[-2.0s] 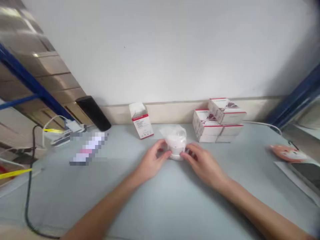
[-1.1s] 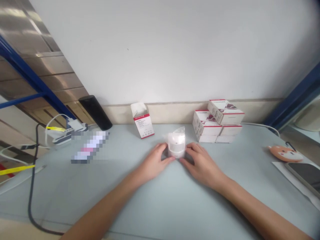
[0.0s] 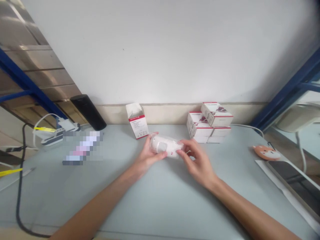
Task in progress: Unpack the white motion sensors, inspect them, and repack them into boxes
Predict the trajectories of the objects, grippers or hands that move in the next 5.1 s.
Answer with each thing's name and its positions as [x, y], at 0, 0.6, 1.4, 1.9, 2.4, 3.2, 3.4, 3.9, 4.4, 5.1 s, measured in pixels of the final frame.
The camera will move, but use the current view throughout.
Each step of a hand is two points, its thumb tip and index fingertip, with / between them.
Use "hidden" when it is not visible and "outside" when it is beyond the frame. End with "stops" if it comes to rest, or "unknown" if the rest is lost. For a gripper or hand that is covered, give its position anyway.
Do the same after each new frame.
white motion sensor in clear bag: [166, 146] [173, 150] [169, 149] [172, 160] [174, 145] [172, 144] [178, 138] [171, 131] [169, 124] [171, 125]
red and white product box: [139, 125] [139, 125] [139, 125] [139, 125] [139, 125] [139, 125] [140, 123] [157, 126] [168, 155] [171, 160]
left hand: [166, 151]/[158, 134] [168, 158]/[168, 142] [167, 153]/[163, 141] [166, 148]/[173, 149] [166, 150]/[170, 147] [165, 129]/[167, 144] [143, 118]/[140, 113] [156, 135]/[152, 123] [158, 137]/[157, 131] [165, 144]/[164, 128]
right hand: [181, 150]/[178, 147] [187, 139]/[185, 143] [185, 142]/[186, 148] [184, 145]/[185, 150] [189, 143]/[189, 144] [177, 155]/[173, 141] [182, 147]/[181, 136] [174, 149]/[179, 133] [174, 143]/[173, 131] [179, 144]/[177, 134]

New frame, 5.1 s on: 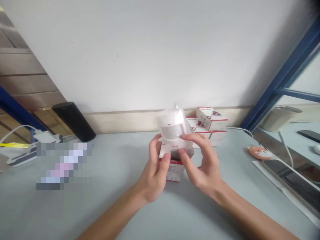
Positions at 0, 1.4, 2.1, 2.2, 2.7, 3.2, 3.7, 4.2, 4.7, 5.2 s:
white motion sensor in clear bag: [174, 130] [165, 137] [166, 148] hidden hidden hidden hidden hidden hidden hidden
red and white product box: [173, 169] [167, 165] [170, 165] [172, 164] [174, 164] [176, 162] [177, 163] [176, 164] [165, 145] [163, 146]
left hand: [168, 151]/[164, 134] [151, 145]/[158, 136] [162, 154]/[164, 137] [163, 154]/[171, 146] [166, 153]/[173, 147] [170, 154]/[161, 132] [170, 153]/[172, 143] [170, 154]/[176, 149] [149, 138]/[146, 134] [160, 160]/[167, 146]
right hand: [183, 150]/[181, 139] [179, 156]/[174, 154] [180, 158]/[172, 158] [181, 157]/[172, 153] [181, 150]/[175, 149] [186, 144]/[180, 141] [182, 147]/[180, 149] [181, 152]/[181, 154] [171, 156]/[172, 138] [210, 118]/[211, 108]

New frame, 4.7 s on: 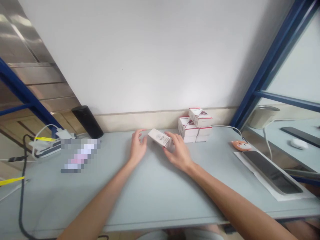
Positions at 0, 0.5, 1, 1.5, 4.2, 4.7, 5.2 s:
red and white product box: [160, 139] [159, 141] [140, 132] [144, 132] [141, 133] stops
red and white product box: [200, 118] [200, 118] [199, 115] [200, 114] [184, 119] [186, 120] [163, 139]
left hand: [148, 134]/[146, 131] [157, 152]/[163, 140] [136, 140]/[142, 132] [138, 141]/[145, 132] [193, 207]/[205, 198] [195, 210]/[201, 197] [160, 137]/[159, 129]
right hand: [165, 147]/[166, 133] [195, 117]/[195, 109] [198, 122]/[204, 114] [202, 121]/[209, 113] [186, 132]/[189, 125] [187, 131]/[192, 124] [173, 151]/[176, 141]

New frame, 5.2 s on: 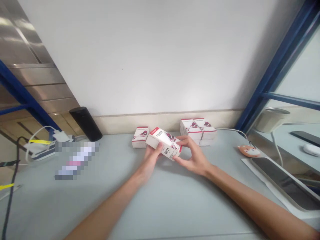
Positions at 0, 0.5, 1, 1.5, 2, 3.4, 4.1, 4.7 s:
red and white product box: [164, 143] [171, 150] [168, 151] [168, 151] [165, 149] [163, 145] stops
left hand: [161, 141]/[159, 133] [171, 157]/[170, 138] [158, 156]/[170, 143] [156, 157]/[170, 143] [155, 157]/[167, 141] [162, 151]/[164, 136] [159, 150]/[161, 136] [159, 150]/[162, 136]
right hand: [174, 158]/[178, 146] [173, 163]/[172, 141] [170, 163]/[174, 144] [174, 162]/[177, 147] [181, 161]/[178, 143] [174, 150]/[171, 137] [172, 150]/[169, 141] [172, 149]/[170, 148]

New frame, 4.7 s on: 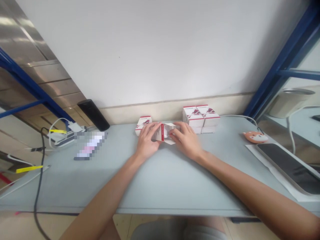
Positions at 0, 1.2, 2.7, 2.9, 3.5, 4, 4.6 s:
red and white product box: [161, 133] [159, 131] [162, 130] [163, 132] [161, 133] [154, 134] [154, 134]
white motion sensor with antenna: hidden [167, 131] [174, 128] [175, 132] [184, 125] [185, 127] [180, 136]
clear plastic bag: hidden hidden [179, 126] [179, 130] [186, 124] [187, 126] [181, 132]
left hand: [159, 137]/[161, 123] [161, 136]/[159, 122] [164, 137]/[164, 122] [162, 137]/[165, 125] [164, 140]/[164, 127] [175, 136]/[172, 127] [170, 133]/[180, 135]
right hand: [171, 135]/[170, 135] [174, 134]/[171, 132] [186, 127]/[186, 130] [182, 128]/[184, 128] [191, 121]/[194, 113] [196, 117]/[196, 117] [189, 119]/[188, 122]

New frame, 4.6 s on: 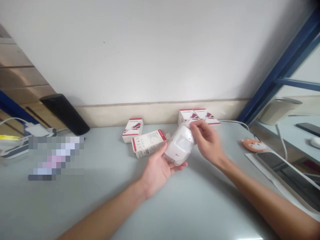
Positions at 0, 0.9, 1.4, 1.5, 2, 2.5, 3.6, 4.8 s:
white motion sensor with antenna: [179, 146] [186, 154] [176, 154] [176, 153] [174, 153] [174, 152] [176, 151] [176, 157]
clear plastic bag: [182, 141] [195, 136] [201, 148] [199, 154] [199, 165] stops
left hand: [168, 142]/[179, 144] [177, 147]/[187, 150] [170, 149]/[181, 148] [169, 150]/[181, 148] [167, 149]/[179, 148] [168, 149]/[180, 147] [171, 146]/[181, 147] [174, 148]/[186, 158]
right hand: [192, 126]/[190, 130] [216, 118]/[211, 116] [199, 126]/[198, 126] [193, 131]/[193, 132] [190, 134]/[184, 134] [189, 136]/[181, 137] [189, 133]/[189, 137] [240, 100]/[240, 110]

